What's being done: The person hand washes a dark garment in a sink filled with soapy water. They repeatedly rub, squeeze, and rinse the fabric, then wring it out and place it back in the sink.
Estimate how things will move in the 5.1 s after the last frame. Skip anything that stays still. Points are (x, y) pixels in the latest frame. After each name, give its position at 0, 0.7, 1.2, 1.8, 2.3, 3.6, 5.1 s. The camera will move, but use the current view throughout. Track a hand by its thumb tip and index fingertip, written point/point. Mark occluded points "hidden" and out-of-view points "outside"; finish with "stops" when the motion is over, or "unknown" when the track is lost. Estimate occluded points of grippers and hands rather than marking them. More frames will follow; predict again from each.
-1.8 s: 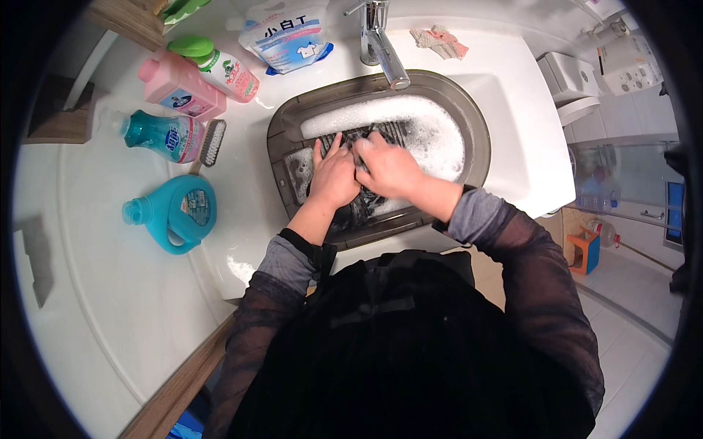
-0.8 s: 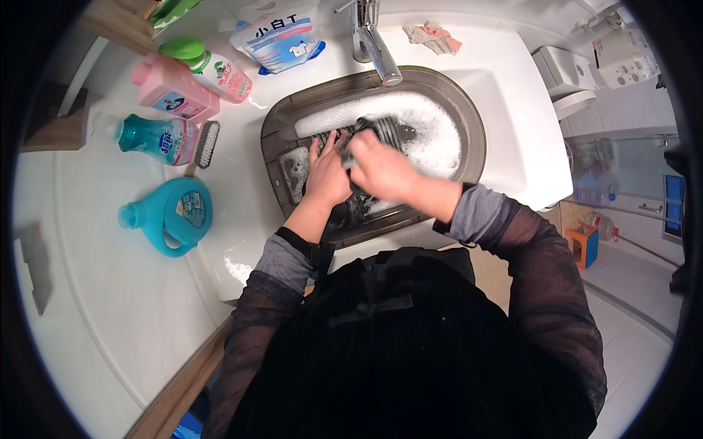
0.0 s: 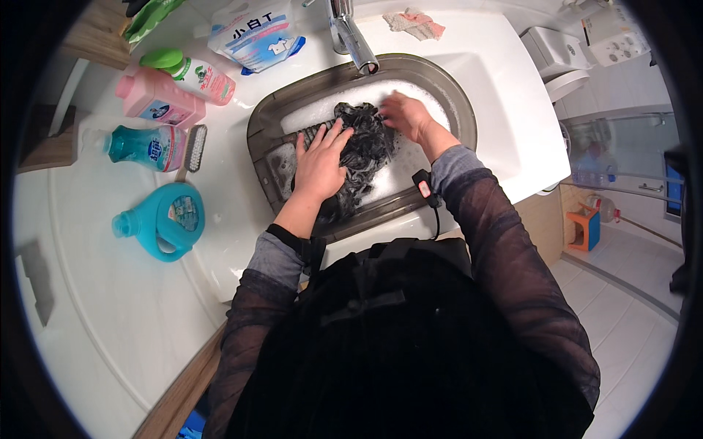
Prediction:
dark wet garment: (357, 157) (358, 156) (357, 157) (354, 165) (342, 193) (344, 191) (356, 157)
left hand: (339, 168)/(350, 131) (340, 168)/(350, 131) (340, 168)/(349, 129) (342, 164)/(334, 129) stops
right hand: (399, 93)/(388, 96) (413, 95)/(402, 94) (383, 81)/(364, 84) (355, 123)/(357, 110) (345, 152)/(341, 141) (342, 154)/(341, 138) (370, 108)/(377, 99)

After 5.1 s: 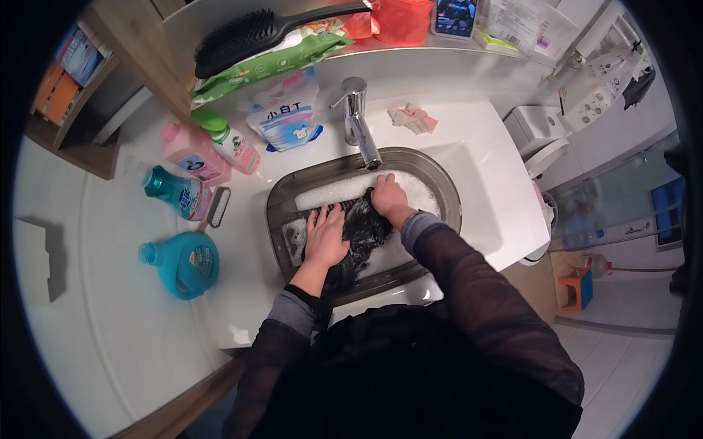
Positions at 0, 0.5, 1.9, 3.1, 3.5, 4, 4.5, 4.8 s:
right hand: (371, 193)/(378, 185) (366, 197)/(371, 186) (389, 208)/(384, 199) (380, 192)/(389, 187) (380, 204)/(388, 201) (377, 192)/(387, 188) (369, 206)/(373, 197) (382, 202)/(385, 190)

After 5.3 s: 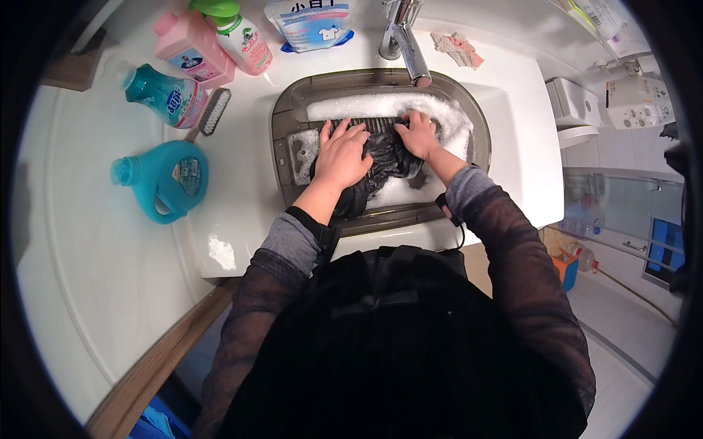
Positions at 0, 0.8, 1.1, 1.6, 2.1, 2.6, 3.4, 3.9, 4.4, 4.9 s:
right hand: (397, 126)/(407, 120) (381, 122)/(392, 127) (440, 110)/(440, 113) (394, 146)/(392, 135) (393, 129)/(404, 125) (416, 113)/(413, 120) (417, 121)/(428, 115) (374, 147)/(379, 136) (399, 122)/(401, 116) (423, 116)/(426, 132)

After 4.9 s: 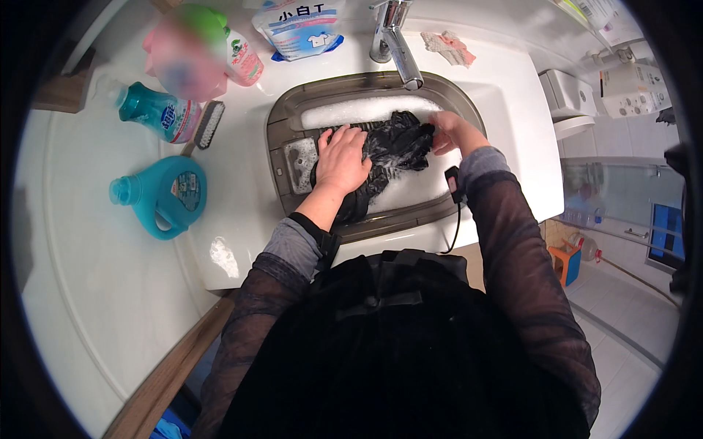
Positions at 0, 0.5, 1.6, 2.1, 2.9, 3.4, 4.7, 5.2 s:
left hand: (365, 158)/(363, 133) (364, 157)/(363, 132) (375, 160)/(371, 134) (372, 176)/(360, 138) (369, 170)/(359, 136) (370, 175)/(362, 140) (369, 176)/(362, 141) (362, 174)/(369, 150)
right hand: (418, 117)/(421, 132) (410, 126)/(410, 109) (418, 130)/(422, 126) (380, 136)/(386, 143) (401, 136)/(403, 125) (400, 123)/(407, 127) (391, 122)/(394, 132) (410, 128)/(416, 134)

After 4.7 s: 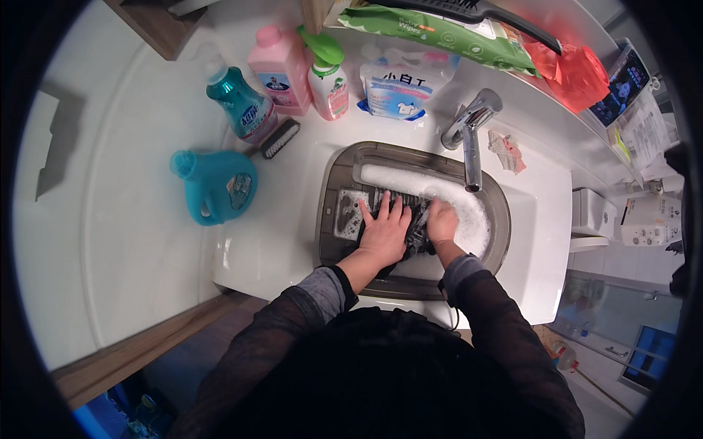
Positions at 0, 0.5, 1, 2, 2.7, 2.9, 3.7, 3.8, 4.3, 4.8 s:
left hand: (400, 242)/(405, 209) (396, 238)/(410, 220) (402, 256)/(412, 244) (404, 243)/(403, 213) (407, 245)/(401, 204) (407, 247)/(402, 210) stops
right hand: (433, 199)/(432, 209) (447, 210)/(450, 216) (449, 203)/(444, 211) (446, 182)/(447, 190) (421, 220)/(427, 211) (430, 203)/(437, 202) (443, 192)/(445, 193) (436, 205)/(436, 202) (441, 191)/(449, 190) (445, 195)/(454, 196)

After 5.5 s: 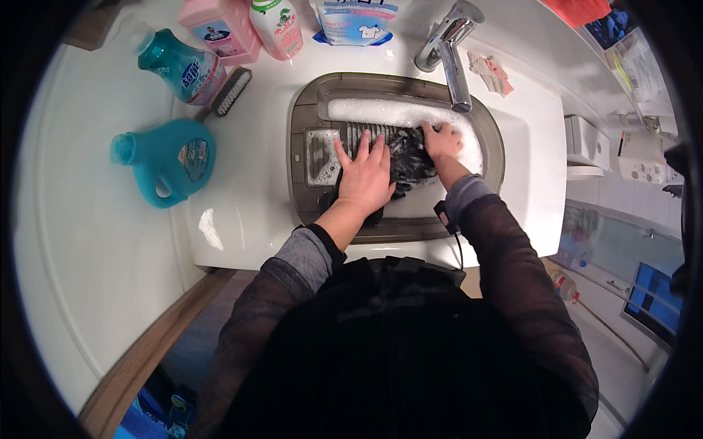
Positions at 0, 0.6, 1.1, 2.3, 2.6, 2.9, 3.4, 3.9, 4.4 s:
dark wet garment: (400, 165) (396, 182) (407, 162) (392, 175) (399, 166) (392, 177) (392, 172) (401, 160) (398, 170)
right hand: (424, 128)/(434, 127) (400, 145)/(401, 151) (463, 119)/(454, 125) (405, 165)/(410, 168) (424, 129)/(427, 128) (396, 166)/(400, 169) (397, 161)/(401, 152) (426, 117)/(426, 121) (402, 130)/(406, 134)

